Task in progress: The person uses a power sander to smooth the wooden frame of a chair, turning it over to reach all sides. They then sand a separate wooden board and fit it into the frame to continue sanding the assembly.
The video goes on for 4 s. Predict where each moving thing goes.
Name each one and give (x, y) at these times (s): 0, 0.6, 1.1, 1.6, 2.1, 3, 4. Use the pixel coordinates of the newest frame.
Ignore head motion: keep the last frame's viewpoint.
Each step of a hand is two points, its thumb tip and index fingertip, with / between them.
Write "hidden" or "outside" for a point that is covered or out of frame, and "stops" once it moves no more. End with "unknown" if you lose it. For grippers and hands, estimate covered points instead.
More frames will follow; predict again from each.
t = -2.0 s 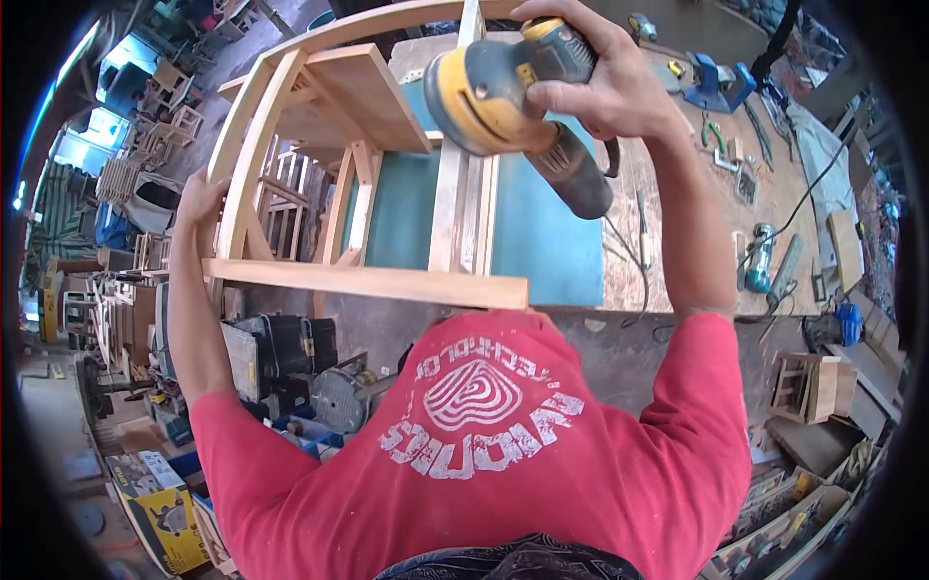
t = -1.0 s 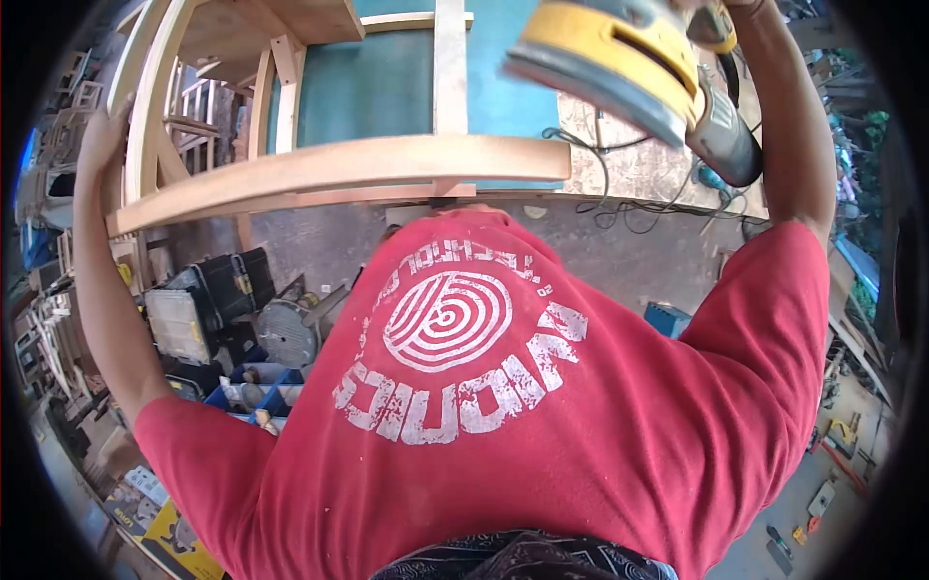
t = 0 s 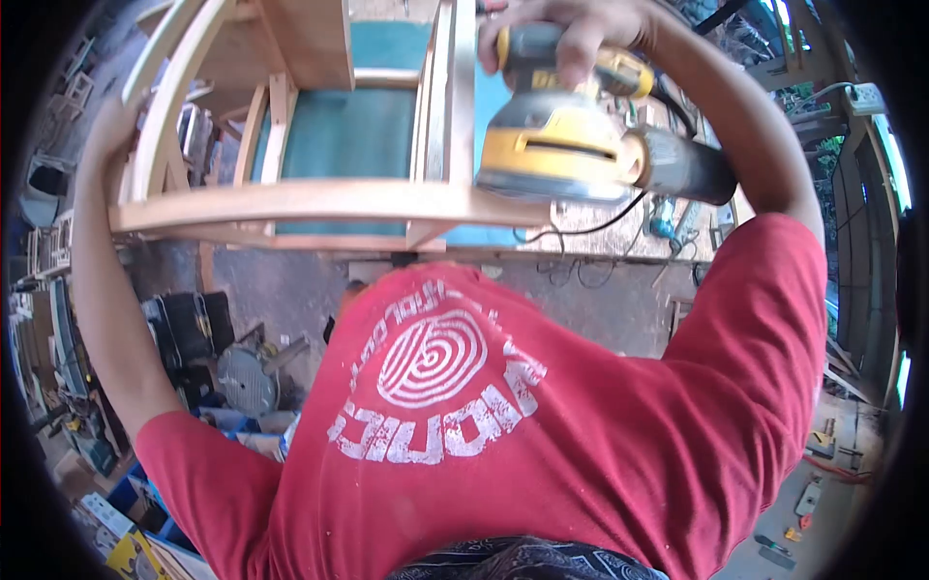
yellow and black orbital sander: (569, 123) outside outside outside outside (594, 139) (565, 127)
wooden chair frame: (305, 116) (296, 100) (300, 105) (309, 104) (307, 102) (233, 162) (210, 125)
left hand: (143, 91)/(135, 105) (126, 134)/(108, 138) (122, 148)/(103, 143) (127, 144)/(114, 136) (132, 138)/(114, 132) (282, 304)/(275, 261) (242, 282)/(205, 224)
right hand: (569, 95)/(499, 72) (594, 10)/outside outside outside outside (611, 138)/(610, 87) (577, 137)/(595, 77)

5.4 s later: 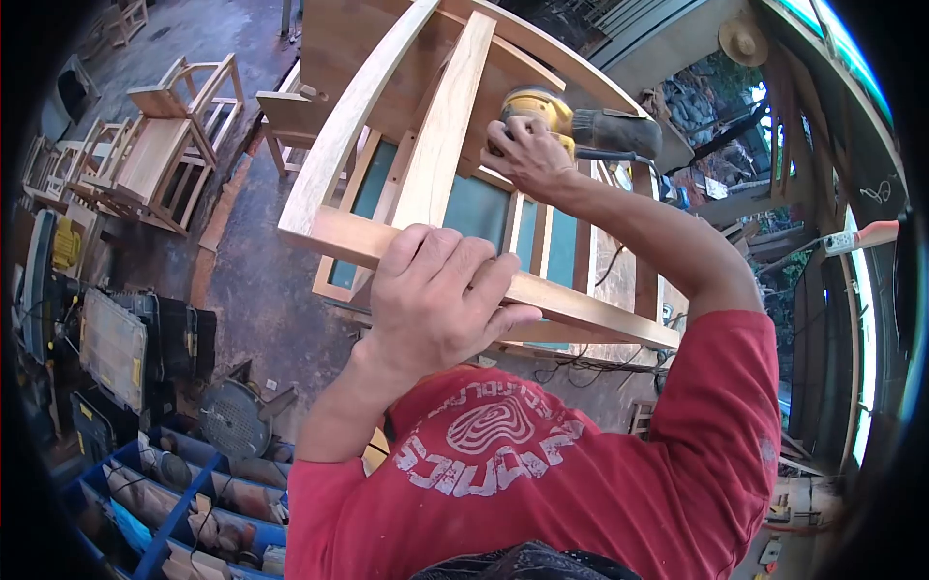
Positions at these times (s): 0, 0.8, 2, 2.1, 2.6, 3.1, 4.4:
yellow and black orbital sander: (540, 122) (534, 110) (538, 115) (545, 109) (552, 127) (649, 132) hidden
wooden chair frame: (457, 174) (453, 185) (460, 174) (460, 176) (475, 158) (485, 168) hidden
left hand: (537, 315)/(501, 264) (531, 311)/(499, 265) (538, 315)/(502, 262) (536, 315)/(500, 262) (538, 307)/(503, 258) (436, 287)/(371, 249) unknown
right hand: (510, 164)/(490, 149) (502, 150)/(482, 141) (503, 156)/(483, 145) (509, 147)/(489, 137) (513, 168)/(502, 156) (654, 141)/(648, 77) unknown

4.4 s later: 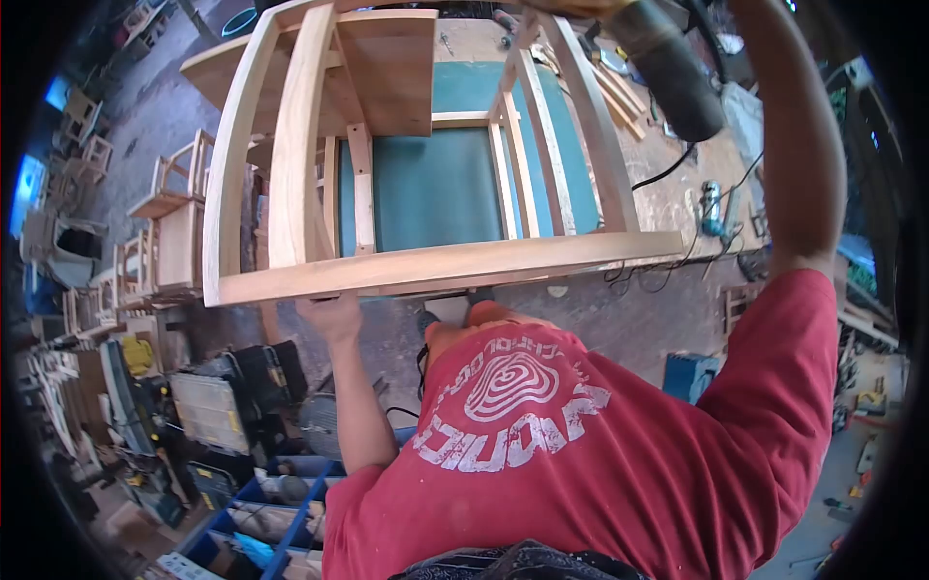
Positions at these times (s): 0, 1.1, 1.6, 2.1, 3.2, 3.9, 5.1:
yellow and black orbital sander: hidden (665, 293) (563, 270) (501, 207) (484, 138) (461, 108) hidden
wooden chair frame: hidden (457, 195) (475, 180) (483, 194) (493, 205) (483, 196) hidden

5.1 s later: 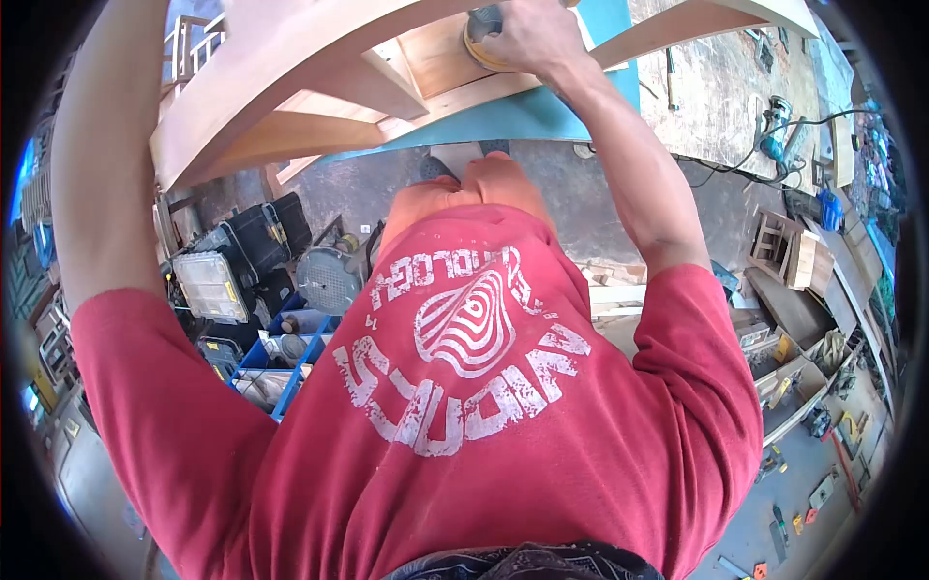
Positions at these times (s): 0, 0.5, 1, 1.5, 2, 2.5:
yellow and black orbital sander: hidden hidden (492, 83) (497, 82) (488, 1) outside
wooden chair frame: hidden hidden (385, 31) (378, 34) (404, 11) outside

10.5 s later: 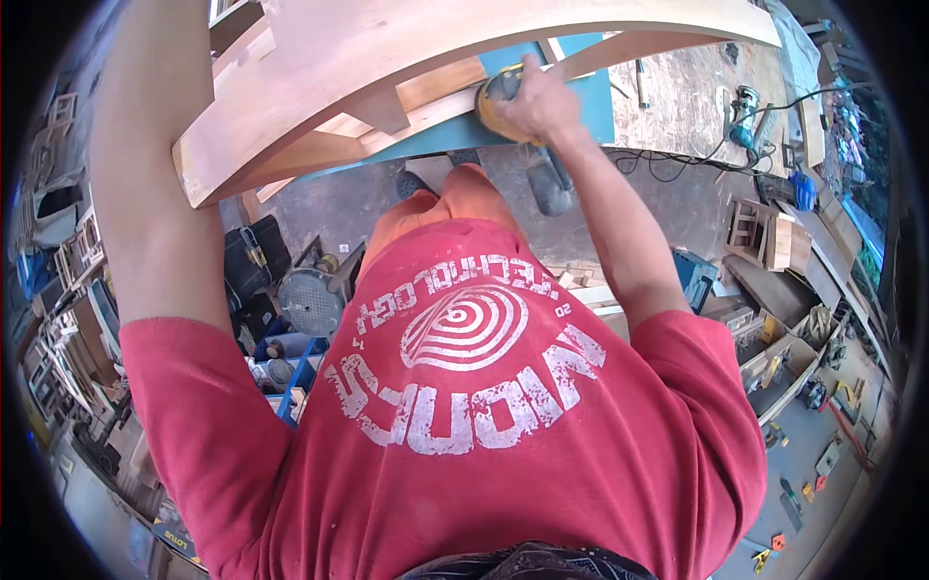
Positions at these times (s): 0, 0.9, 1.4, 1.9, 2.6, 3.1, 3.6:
yellow and black orbital sander: hidden hidden hidden (409, 157) (399, 159) (395, 163) (391, 163)
wooden chair frame: hidden hidden hidden (415, 70) (402, 71) (400, 73) (396, 63)

